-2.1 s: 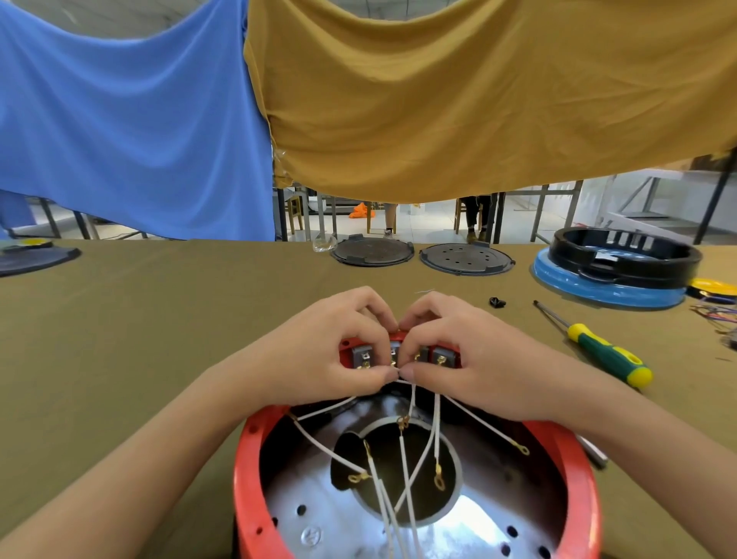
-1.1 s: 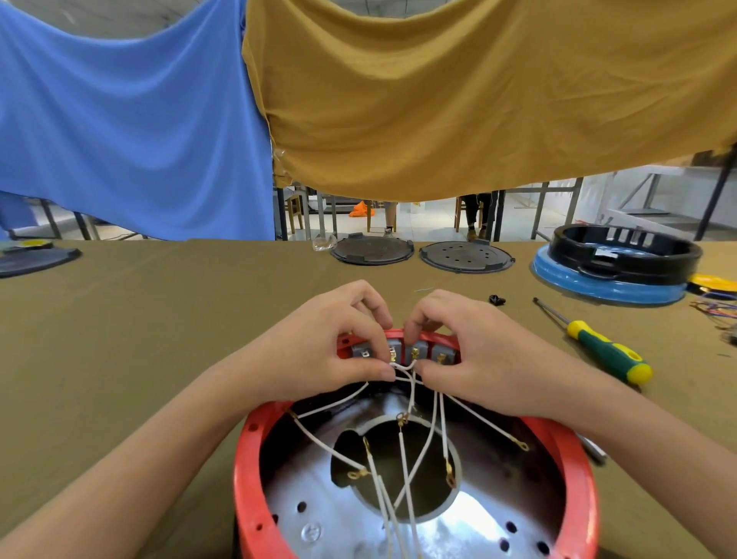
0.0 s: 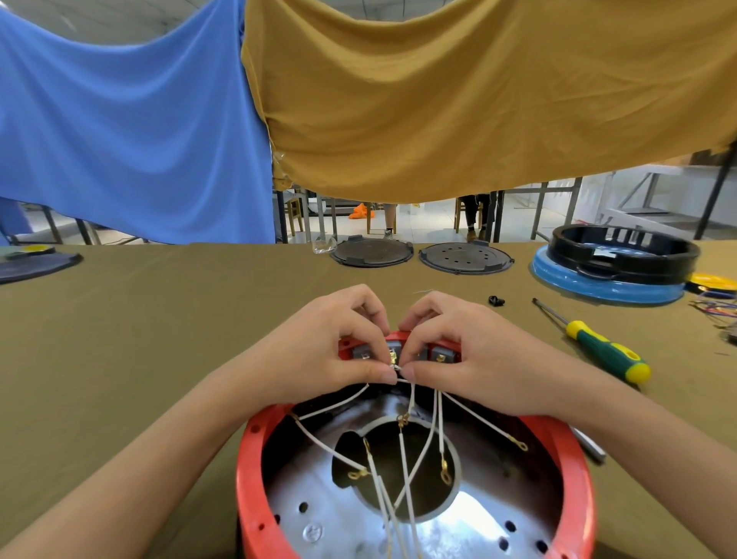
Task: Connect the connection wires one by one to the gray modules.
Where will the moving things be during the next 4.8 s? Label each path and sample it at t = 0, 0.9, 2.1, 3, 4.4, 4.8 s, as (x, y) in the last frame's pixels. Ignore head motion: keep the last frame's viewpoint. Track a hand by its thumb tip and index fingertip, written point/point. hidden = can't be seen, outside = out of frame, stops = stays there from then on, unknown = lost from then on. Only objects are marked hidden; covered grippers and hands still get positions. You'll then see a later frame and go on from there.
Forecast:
white connection wire: (400, 373) (400, 371) (394, 374) (396, 376) (382, 367) (372, 371)
left hand: (400, 379)/(395, 374) (405, 375)/(395, 372) (393, 365)/(388, 371) (396, 364)/(392, 373) (355, 344)/(374, 325) (358, 345)/(367, 321)
right hand: (396, 371)/(398, 376) (396, 370)/(401, 374) (384, 362)/(384, 319) (386, 362)/(383, 331) (379, 374)/(374, 369) (360, 360)/(372, 372)

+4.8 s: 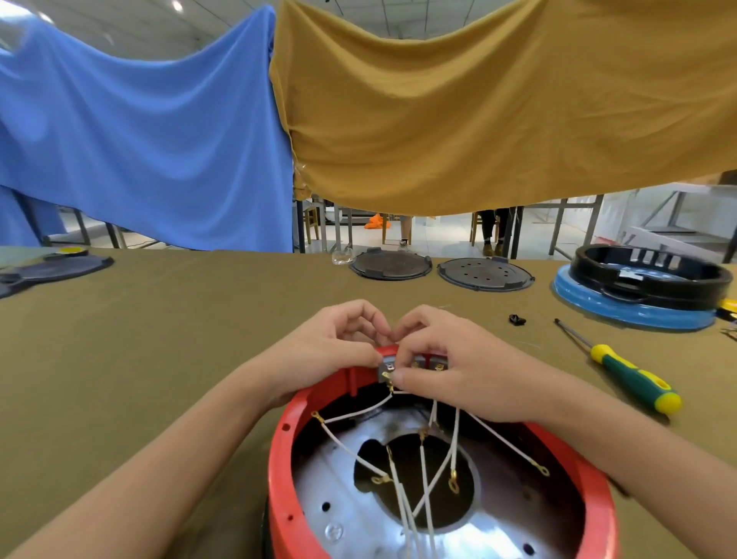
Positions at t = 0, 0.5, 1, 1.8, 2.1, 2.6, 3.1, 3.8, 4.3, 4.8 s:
white connection wire: (395, 388) (397, 388) (397, 389) (399, 388) (401, 387) (409, 384) (411, 384) (425, 386) (422, 387) (418, 387)
left hand: (381, 361)/(390, 337) (386, 359)/(388, 338) (378, 355)/(385, 338) (383, 356)/(390, 337) (385, 358)/(392, 336) (404, 368)/(403, 342) (412, 375)/(408, 350) (416, 370)/(413, 355) stops
right hand: (384, 377)/(395, 389) (387, 375)/(401, 387) (392, 376)/(407, 390) (384, 370)/(403, 388) (380, 372)/(397, 379) (418, 369)/(411, 347) (414, 370)/(411, 359) (440, 375)/(427, 370) (426, 377)/(418, 360) (420, 376)/(426, 372)

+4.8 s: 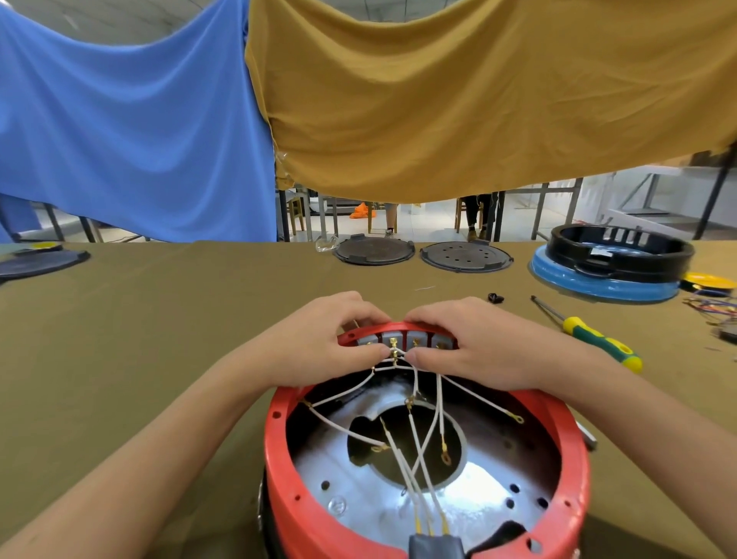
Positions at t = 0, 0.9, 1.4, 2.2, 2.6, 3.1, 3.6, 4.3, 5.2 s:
red round appliance housing: (425, 454) (415, 437) (404, 383) (397, 263) (395, 262) (411, 285) (416, 310) (393, 337) (391, 336)
white connection wire: (398, 361) (397, 343) (377, 303) (330, 243) (329, 245) (348, 257) (357, 276) (336, 306) (340, 312)
left hand: (393, 348)/(398, 331) (361, 331)/(371, 310) (324, 309)/(343, 305) (299, 247)/(306, 240) (297, 248)/(302, 249) (322, 248)/(306, 285) (334, 265)/(319, 302) (311, 285)/(284, 339) (319, 291)/(312, 279)
right hand: (400, 349)/(406, 346) (441, 334)/(418, 293) (477, 274)/(468, 291) (468, 306)/(497, 229) (468, 302)/(489, 233) (475, 278)/(478, 251) (483, 280)/(471, 278) (481, 284)/(468, 276) (448, 308)/(456, 279)

